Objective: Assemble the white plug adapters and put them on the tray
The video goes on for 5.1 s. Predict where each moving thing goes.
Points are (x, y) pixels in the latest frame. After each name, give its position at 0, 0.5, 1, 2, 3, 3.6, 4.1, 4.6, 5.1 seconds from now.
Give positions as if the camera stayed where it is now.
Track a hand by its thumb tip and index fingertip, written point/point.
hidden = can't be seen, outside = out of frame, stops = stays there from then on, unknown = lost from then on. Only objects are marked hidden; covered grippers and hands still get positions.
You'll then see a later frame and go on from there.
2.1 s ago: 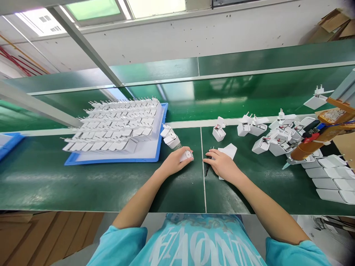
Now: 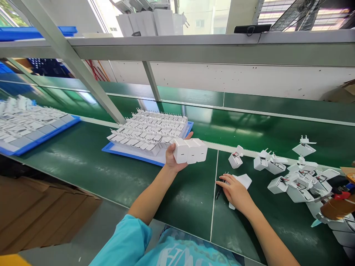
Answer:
bunch of white plug adapters: (190, 151) (174, 150) (169, 150) (166, 151) hidden hidden hidden hidden hidden
white plug adapter: (236, 158) (236, 158) (236, 158) (236, 158) (236, 158) (235, 160) (224, 164) stops
left hand: (174, 138)/(195, 134) (175, 146)/(169, 133) (178, 150)/(162, 136) (173, 152)/(162, 136) (188, 164)/(192, 164) (194, 176)/(198, 177) (195, 175)/(197, 172) stops
right hand: (225, 185)/(216, 183) (225, 185)/(216, 183) (226, 185)/(216, 183) (226, 186)/(216, 183) (235, 179)/(228, 173) (235, 167)/(241, 160) (220, 171)/(225, 166) (237, 198)/(233, 185) (352, 233)/outside

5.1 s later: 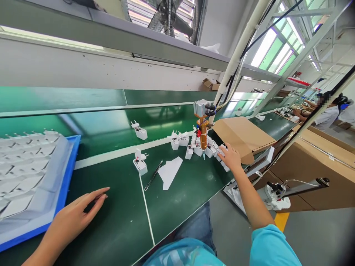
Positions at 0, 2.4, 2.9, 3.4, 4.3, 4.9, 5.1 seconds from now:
white plug adapter: (141, 132) (92, 137) (85, 166) (88, 202) (110, 199) (111, 203) (112, 201)
left hand: (104, 200)/(108, 192) (111, 141)/(97, 138) (110, 168)/(98, 157) (123, 203)/(122, 185) (137, 213)/(133, 197) (137, 211)/(128, 194) (137, 211)/(126, 193)
right hand: (219, 152)/(220, 148) (200, 134)/(200, 133) unknown

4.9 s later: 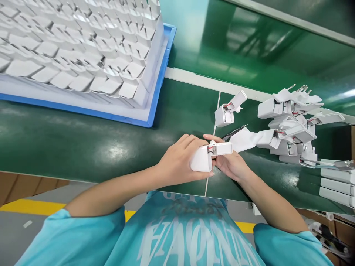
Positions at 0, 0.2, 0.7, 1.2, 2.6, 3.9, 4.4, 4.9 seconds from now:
white plug adapter: (225, 115) (225, 115) (225, 115) (225, 115) (225, 115) (206, 143) (200, 144) (201, 146)
white plug adapter: (202, 158) (203, 157) (205, 155) (205, 156) (192, 129) (181, 116) stops
left hand: (210, 171)/(208, 148) (208, 169)/(208, 145) (208, 165)/(212, 145) (207, 163)/(213, 146) (197, 140)/(193, 122) (203, 141)/(205, 133) (200, 135)/(206, 140) (200, 140)/(204, 141)
right hand: (214, 147)/(203, 137) (216, 145)/(205, 134) (221, 153)/(219, 147) (215, 157)/(213, 151) (222, 142)/(230, 133) (213, 163)/(217, 126) (223, 156)/(218, 131) (230, 148)/(216, 132)

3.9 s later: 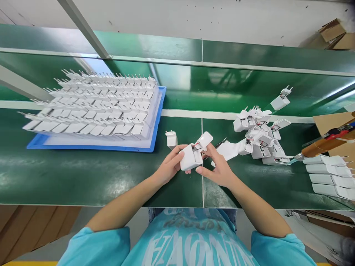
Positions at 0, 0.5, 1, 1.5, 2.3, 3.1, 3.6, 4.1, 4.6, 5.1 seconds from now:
white plug adapter: (192, 156) (188, 157) (189, 158) (195, 163) (196, 168) stops
black tweezers: (221, 143) (221, 143) (221, 143) (221, 143) (209, 154) (227, 148) (216, 171) (222, 169) (215, 169) (219, 170)
left hand: (187, 153)/(191, 149) (185, 150)/(191, 154) (183, 152)/(190, 154) (190, 166)/(189, 157) (196, 175)/(198, 155) (196, 174)/(196, 154) stops
right hand: (195, 167)/(195, 142) (201, 161)/(195, 145) (205, 155)/(195, 146) (205, 149)/(195, 146) (215, 146)/(206, 142) (217, 149)/(220, 147) (204, 164)/(201, 167) (208, 162)/(206, 161) (204, 162)/(199, 160) (207, 163)/(202, 161)

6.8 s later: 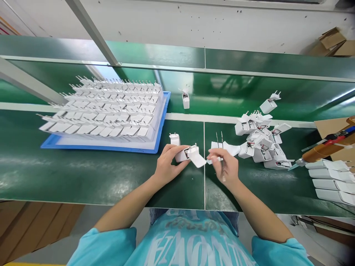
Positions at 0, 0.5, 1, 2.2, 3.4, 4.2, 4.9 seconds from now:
white plug adapter: (184, 154) (188, 154) (186, 154) (191, 161) (194, 146) (178, 138) (173, 141)
white plug adapter: (175, 140) (175, 140) (175, 140) (175, 140) (171, 144) (169, 137) (161, 140)
white plug adapter: (186, 100) (186, 100) (186, 100) (186, 100) (186, 100) (186, 100) (162, 96)
black tweezers: (220, 150) (214, 159) (216, 159) (212, 166) (190, 175) stops
left hand: (187, 156)/(187, 147) (187, 156)/(190, 152) (184, 156)/(191, 154) (193, 163)/(193, 159) (178, 148)/(174, 140) (179, 144)/(169, 125) (175, 143)/(165, 128)
right hand: (211, 159)/(208, 153) (201, 159)/(203, 156) (201, 158)/(206, 156) (198, 165)/(200, 161) (193, 152)/(194, 144) (188, 118)/(188, 111) (164, 102)/(167, 93)

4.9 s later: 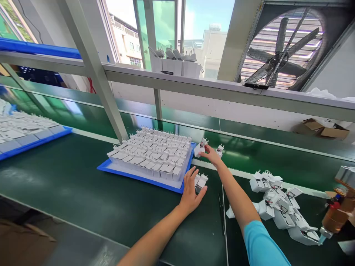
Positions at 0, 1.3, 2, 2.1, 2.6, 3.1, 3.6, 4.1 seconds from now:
white plug adapter: (200, 149) (221, 162) (221, 171) (220, 171) (233, 173) (224, 172) (218, 173) (221, 168)
left hand: (203, 185)/(199, 170) (217, 162)/(216, 155) (219, 162)/(231, 173) (218, 162)/(230, 175) (223, 184)/(229, 160) (225, 182)/(223, 156) (209, 164)/(213, 159) (223, 178)/(222, 159)
right hand: (197, 151)/(198, 146) (223, 166)/(228, 153) (217, 196)/(235, 161) (219, 194)/(234, 160) (226, 179)/(249, 160) (225, 180)/(243, 162) (221, 186)/(242, 165) (228, 183)/(241, 164)

